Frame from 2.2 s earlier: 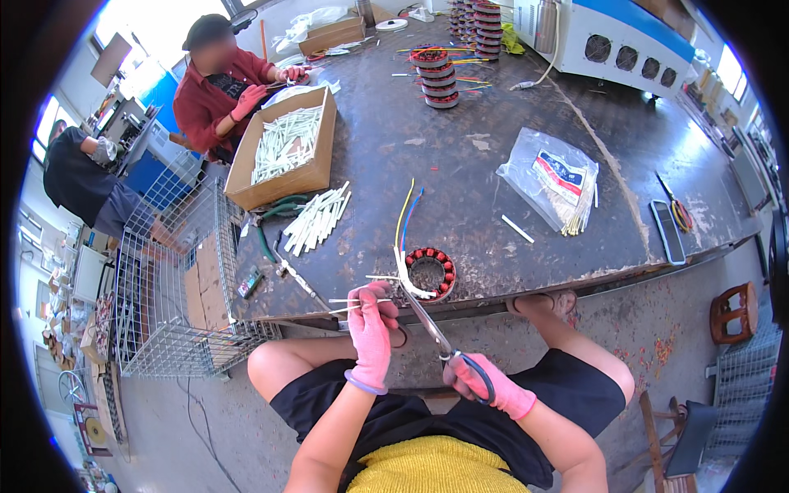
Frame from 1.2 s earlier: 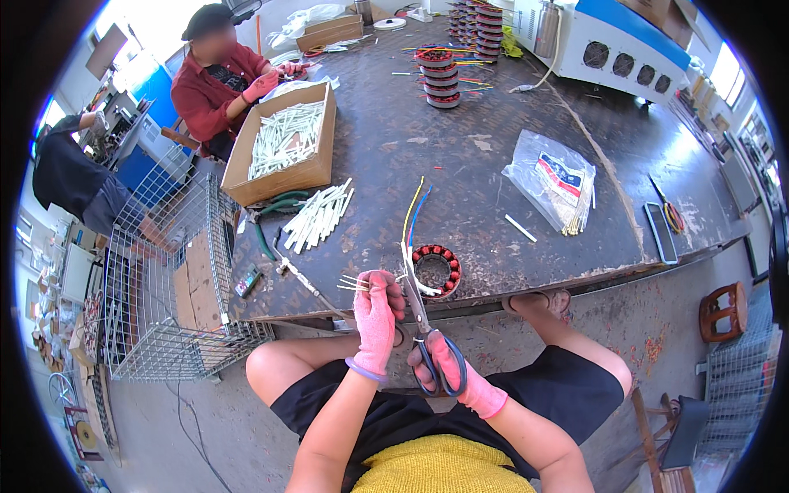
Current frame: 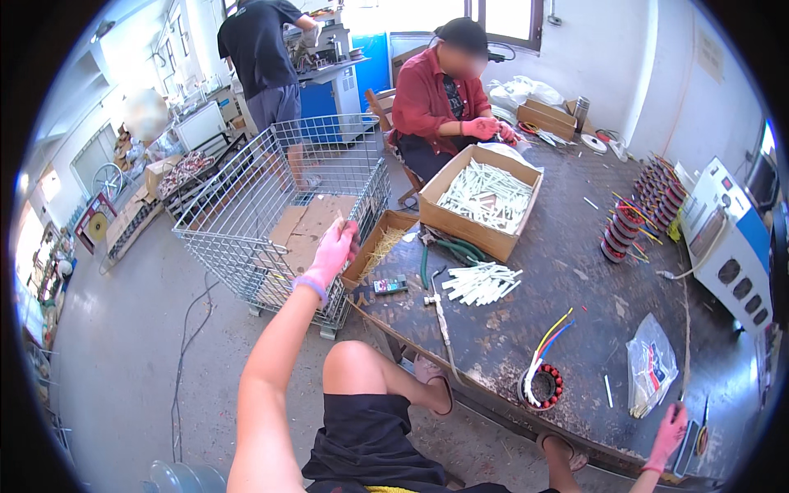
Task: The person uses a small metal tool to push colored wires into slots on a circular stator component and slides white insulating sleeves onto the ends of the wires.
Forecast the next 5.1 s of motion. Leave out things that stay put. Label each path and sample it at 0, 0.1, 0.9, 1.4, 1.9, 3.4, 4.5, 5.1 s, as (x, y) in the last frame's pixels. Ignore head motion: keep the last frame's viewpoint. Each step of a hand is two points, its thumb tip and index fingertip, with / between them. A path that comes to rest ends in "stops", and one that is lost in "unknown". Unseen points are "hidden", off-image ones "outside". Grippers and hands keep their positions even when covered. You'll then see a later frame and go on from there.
bunch of white cable tie ends: (341, 222) (364, 206) hidden hidden hidden hidden hidden hidden
stator with tied wires: (540, 386) (540, 386) (523, 374) (343, 227) (318, 283) hidden hidden hidden
short stack of stators: (620, 238) (620, 238) (620, 238) (620, 238) (620, 238) (633, 236) (608, 263) (591, 300)
stator with loose wires: (629, 217) (629, 217) (629, 217) (629, 217) (629, 217) (641, 217) (617, 241) (605, 276)
left hand: (354, 225)/(357, 229) (377, 211)/(377, 210) (485, 385)/(509, 362) (349, 243)/(348, 233) (309, 260)/(304, 255) (466, 345)/(479, 314) (475, 333)/(487, 308) (470, 331)/(482, 308)
right hand: (673, 408)/(677, 405) (657, 401)/(658, 396) (522, 366)/(532, 349) (498, 337)/(504, 311) (564, 339)/(564, 334) (618, 245)/(645, 250) (581, 285)/(606, 268) (581, 318)/(595, 295)

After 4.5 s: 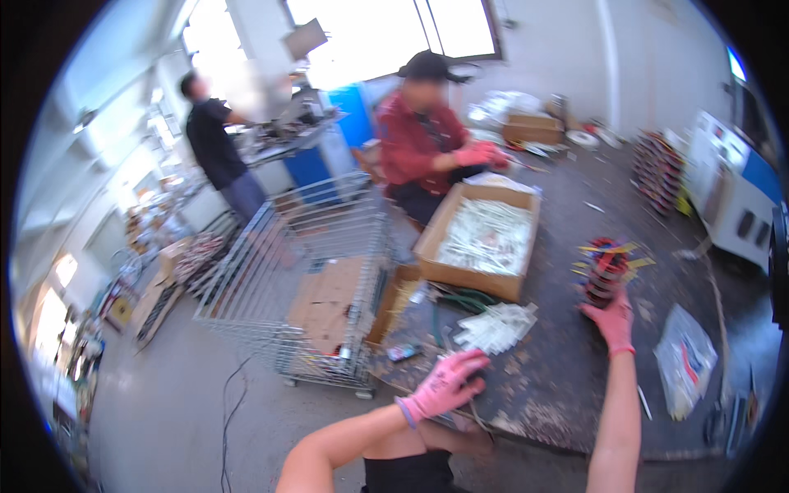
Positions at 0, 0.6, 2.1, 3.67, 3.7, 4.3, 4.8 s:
short stack of stators: (603, 279) (590, 323) (585, 281) stops
stator with loose wires: (607, 254) (603, 301) (599, 251) (600, 435) (600, 435) (600, 435) (566, 392)
left hand: (480, 385)/(486, 360) (476, 383)/(482, 360) (572, 320)/(551, 297) (510, 343)/(503, 325) (507, 341)/(499, 324) (508, 354)/(503, 337) (550, 391)/(551, 375)
right hand: (583, 306)/(605, 280) (589, 339)/(600, 310) (612, 251)/(602, 267) unknown

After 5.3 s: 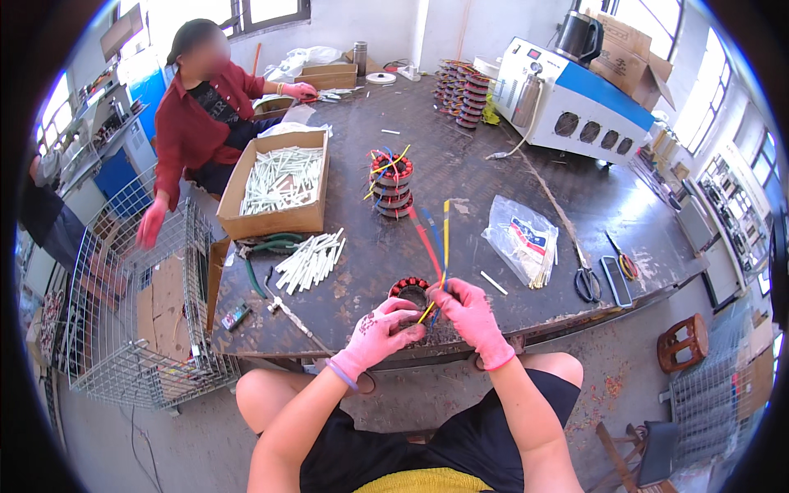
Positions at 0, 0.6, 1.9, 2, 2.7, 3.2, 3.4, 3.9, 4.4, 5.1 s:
stator with loose wires: (411, 301) (413, 311) (420, 313) (416, 314) (423, 316) (426, 316) (425, 318) (424, 312) stops
white insulating sleeve: (493, 282) (493, 282) (493, 282) (493, 282) (499, 253) (504, 200) (492, 216) (461, 267) (437, 303) hidden
left hand: (422, 332)/(417, 319) (424, 345)/(420, 317) (415, 323)/(415, 318) (413, 323)/(414, 318) (438, 293)/(444, 285) (435, 303)/(447, 292) (435, 301)/(445, 292) (425, 289)/(434, 276) (454, 286)/(453, 289) (446, 276)/(451, 281)
right hand: (434, 293)/(430, 296) (432, 297)/(425, 294) (439, 297)/(430, 289) (440, 300)/(432, 294) (496, 254)/(492, 253) (497, 200)/(488, 196) (485, 218)/(478, 214) (458, 277)/(459, 273) (430, 313)/(437, 308) (418, 320)/(425, 317)

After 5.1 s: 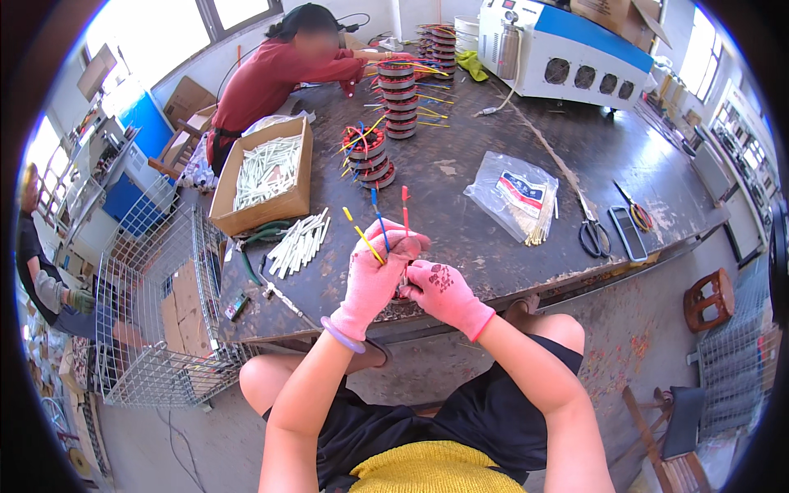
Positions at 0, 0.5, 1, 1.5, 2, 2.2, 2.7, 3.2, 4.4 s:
stator with loose wires: (401, 283) (380, 281) (365, 284) (366, 292) (377, 276) (397, 280) (404, 285) (404, 286) (395, 284)
white insulating sleeve: hidden hidden hidden hidden (321, 152) (400, 176) (421, 178) (406, 179) (403, 254)
white insulating sleeve: hidden hidden hidden hidden (341, 139) (425, 172) (453, 173) (439, 174) (412, 257)
left hand: (412, 242)/(420, 246) (376, 264)/(390, 261) (354, 280)/(371, 270) (356, 282)/(371, 269) (349, 270)/(364, 268) (395, 263)/(407, 263) (408, 264)/(411, 274) (408, 266)/(420, 264) (375, 247)/(384, 224)
right hand: (403, 290)/(412, 286) (420, 226)/(415, 214) (297, 184)/(300, 178) (291, 188)/(300, 180) (323, 146)/(326, 154) (407, 174)/(389, 163) (420, 185)/(418, 185) (408, 188)/(413, 191) (403, 271)/(413, 262)

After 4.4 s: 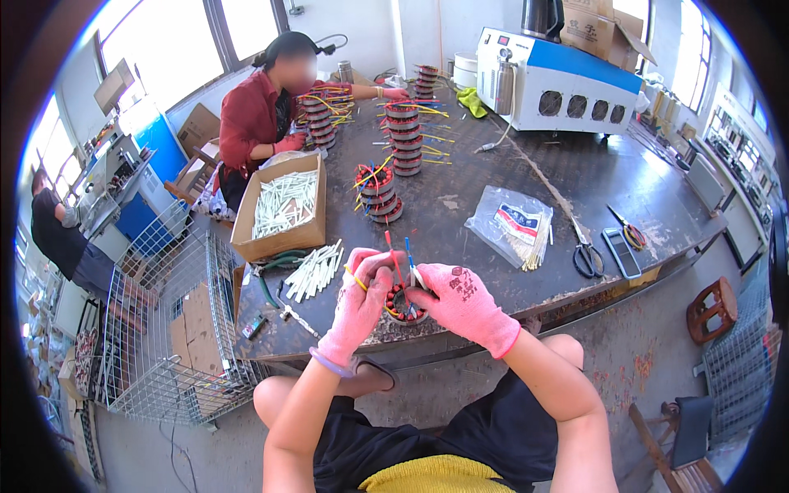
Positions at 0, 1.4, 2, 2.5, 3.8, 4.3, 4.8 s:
stator with loose wires: (406, 303) (412, 304) (427, 293) (428, 294) (424, 294) (426, 289) (419, 285)
white insulating sleeve: (413, 277) (423, 290) (438, 282) (438, 283) (420, 281) (428, 281) hidden
white insulating sleeve: (420, 280) (430, 295) (442, 290) (442, 289) (432, 296) (461, 277) (451, 232)
left hand: (388, 271)/(396, 251) (417, 267)/(426, 262) (437, 258)/(443, 251) (444, 257)/(450, 248) (426, 261)/(431, 261) (413, 273)/(411, 262) (433, 293)/(438, 285)
right hand: (413, 293)/(422, 285) (419, 302)/(427, 298) (434, 296)/(441, 292) (432, 295)/(440, 293) (427, 297)/(431, 291) (455, 290)/(452, 291) (438, 236)/(433, 238)

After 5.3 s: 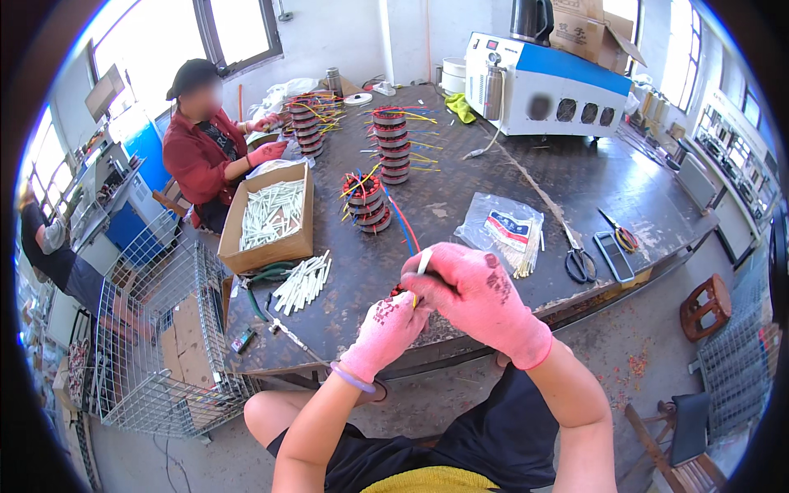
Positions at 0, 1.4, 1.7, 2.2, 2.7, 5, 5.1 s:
white insulating sleeve: hidden (405, 306) (401, 306) (405, 303) (418, 301) (427, 307) (427, 307)
white insulating sleeve: (423, 264) (393, 300) (392, 293) (386, 289) (404, 299) (417, 317) (417, 317)
left hand: (426, 311)/(422, 302) (401, 321)/(403, 304) (395, 308)/(399, 298) (399, 301)/(399, 295) (409, 312)/(407, 294) (320, 250)/(319, 250) (321, 249)/(319, 249)
right hand: (413, 283)/(420, 275) (413, 330)/(414, 288) (415, 331)/(414, 288) (417, 331)/(415, 290) (429, 330)/(424, 289) (450, 306)/(447, 299) (450, 307)/(446, 299)

